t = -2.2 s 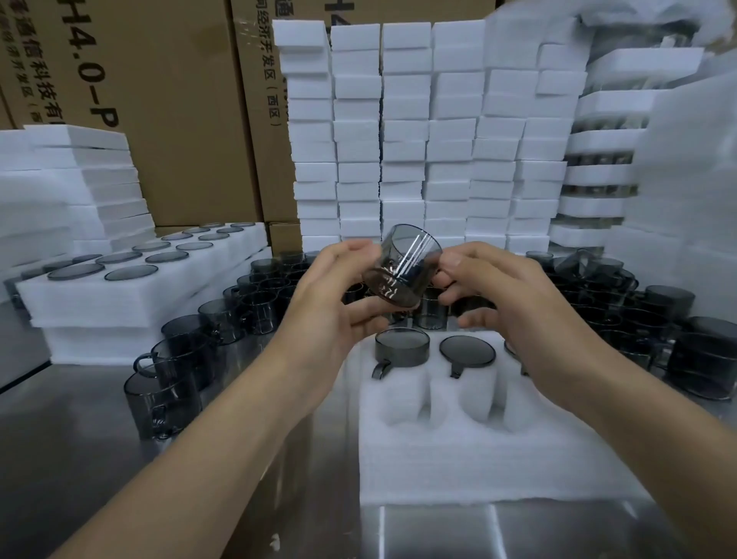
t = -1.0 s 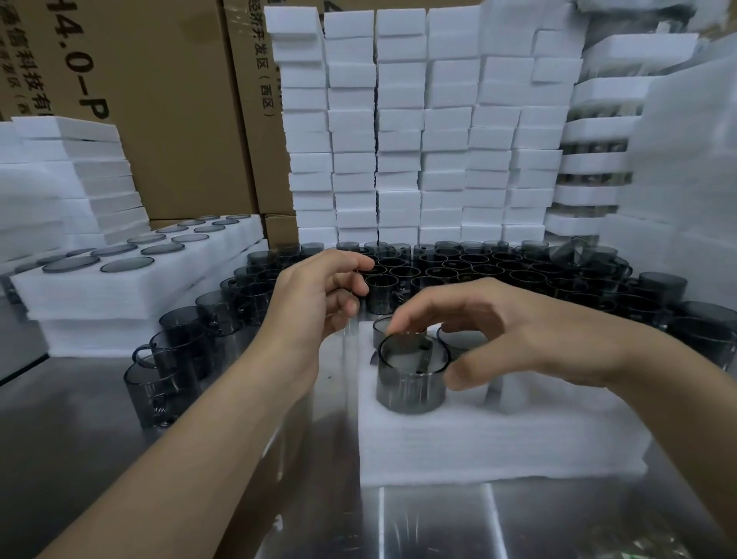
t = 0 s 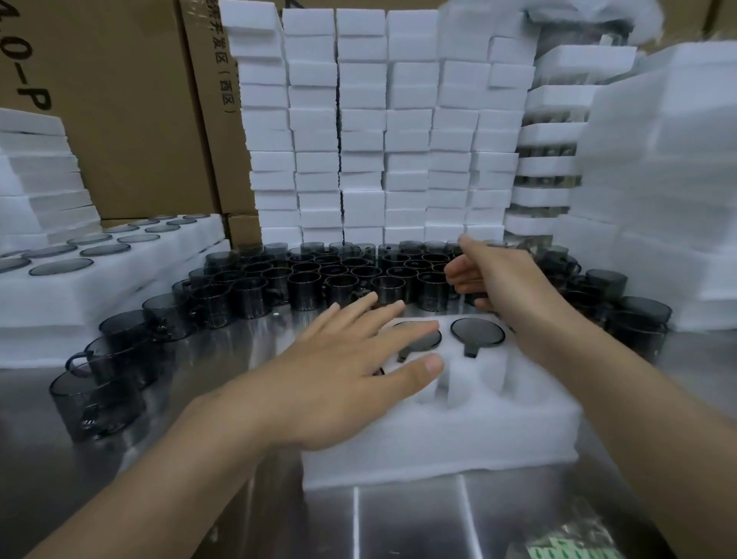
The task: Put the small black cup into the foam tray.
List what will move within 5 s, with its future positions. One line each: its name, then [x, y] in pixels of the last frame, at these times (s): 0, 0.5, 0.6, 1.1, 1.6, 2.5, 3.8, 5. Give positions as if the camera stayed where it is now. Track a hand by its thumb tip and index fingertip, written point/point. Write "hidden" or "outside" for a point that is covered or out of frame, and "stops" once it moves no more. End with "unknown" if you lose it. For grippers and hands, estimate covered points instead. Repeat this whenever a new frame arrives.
small dark glass cup: [92, 403] [92, 403] [92, 403] [92, 403] [166, 368] [271, 318] [357, 231] [385, 262]
white foam tray with cups: [438, 403] [438, 403] [438, 403] [438, 403] [438, 403] [411, 384] [373, 337] [373, 337]
left hand: [442, 355]/[449, 316] [457, 391]/[444, 315] [456, 389]/[442, 310] [446, 349]/[420, 298] [208, 348]/[188, 282] [294, 295]/[268, 292] [368, 247]/[338, 216] [374, 240]/[385, 248]
right hand: [461, 238]/[443, 273] [452, 252]/[440, 284] [452, 253]/[440, 284] [458, 262]/[438, 285] [473, 263]/[452, 303] [467, 262]/[447, 305] [399, 289]/[396, 239] [419, 246]/[385, 305]

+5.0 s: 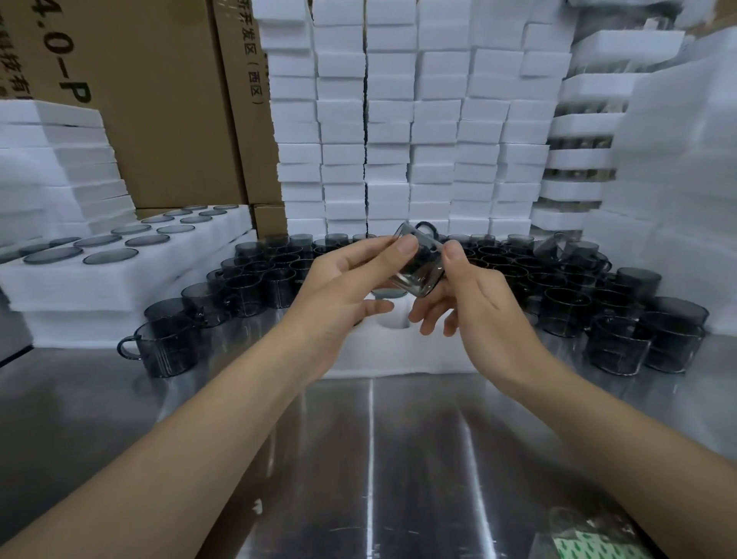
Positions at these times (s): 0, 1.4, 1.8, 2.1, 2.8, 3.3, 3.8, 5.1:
small dark glass cup: [416, 259] [395, 262] [393, 297] [396, 301] [403, 317] [396, 316] stops
small dark glass cup: [167, 347] [167, 347] [167, 347] [167, 347] [167, 347] [167, 347] hidden [424, 251]
left hand: [408, 239]/[416, 245] [383, 259]/[397, 272] [417, 271]/[383, 295] [425, 286]/[373, 308] [448, 336]/[420, 294] [377, 277]/[377, 263] [283, 301]/[294, 269] [445, 291]/[409, 235]
right hand: [451, 245]/[414, 300] [403, 279]/[408, 249] [445, 275]/[438, 272] [442, 284]/[437, 292] [441, 297]/[434, 298] [440, 301]/[434, 300] [439, 305]/[433, 305] [412, 296]/[444, 237]

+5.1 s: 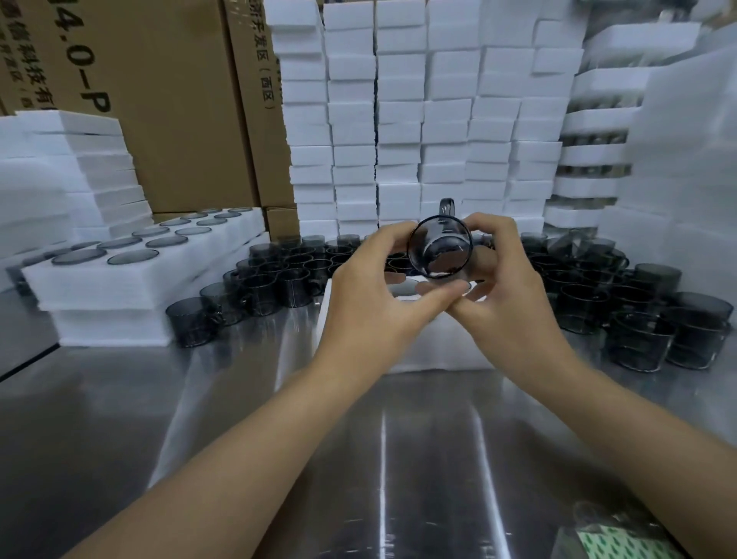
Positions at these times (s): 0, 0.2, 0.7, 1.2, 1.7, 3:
small dark glass cup: [440, 246] [438, 253] [420, 245] [445, 241] [430, 235] [466, 292]
left hand: [462, 286]/[425, 230] [437, 291]/[418, 230] [393, 217]/[428, 233] [414, 239]/[425, 240] [421, 235]/[426, 224] [389, 284]/[393, 272]
right hand: [427, 291]/[460, 232] [432, 292]/[457, 220] [414, 290]/[437, 222] [446, 241]/[441, 255] [461, 223]/[408, 267] [450, 299]/[449, 250]

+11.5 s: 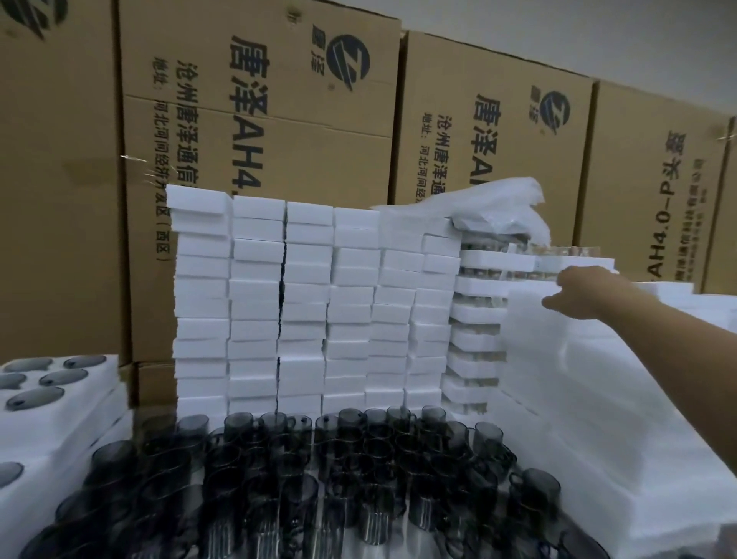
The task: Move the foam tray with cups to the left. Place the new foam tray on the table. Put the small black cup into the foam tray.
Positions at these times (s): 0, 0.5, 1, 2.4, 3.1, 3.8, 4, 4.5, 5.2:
small dark glass cup: hidden hidden hidden hidden outside outside outside [273, 552] [266, 550]

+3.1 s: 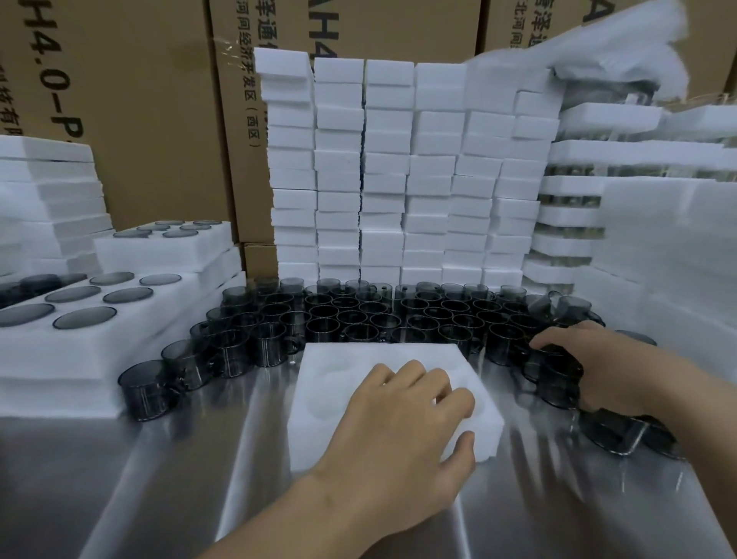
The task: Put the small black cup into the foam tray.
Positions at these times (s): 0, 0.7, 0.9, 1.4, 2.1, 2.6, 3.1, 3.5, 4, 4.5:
small dark glass cup: [561, 378] [396, 353] [392, 321] [374, 295] [368, 297] [367, 296] [405, 306] [407, 314] stops
left hand: [475, 425]/[464, 409] [429, 369]/[425, 306] [402, 351]/[393, 293] [387, 320]/[361, 267] [346, 274]/[378, 304] [346, 272]/[387, 308] [407, 312]/[395, 301] [388, 290]/[415, 304] [378, 286]/[407, 303] [389, 292]/[409, 307]
right hand: [593, 385]/[527, 340] [434, 373]/[364, 338] [406, 356]/[400, 288] [400, 365]/[409, 278] [395, 372]/[406, 285] [396, 373]/[398, 290] [399, 335]/[419, 302] [438, 303]/[394, 337] [437, 309]/[388, 326] [438, 302]/[388, 331]

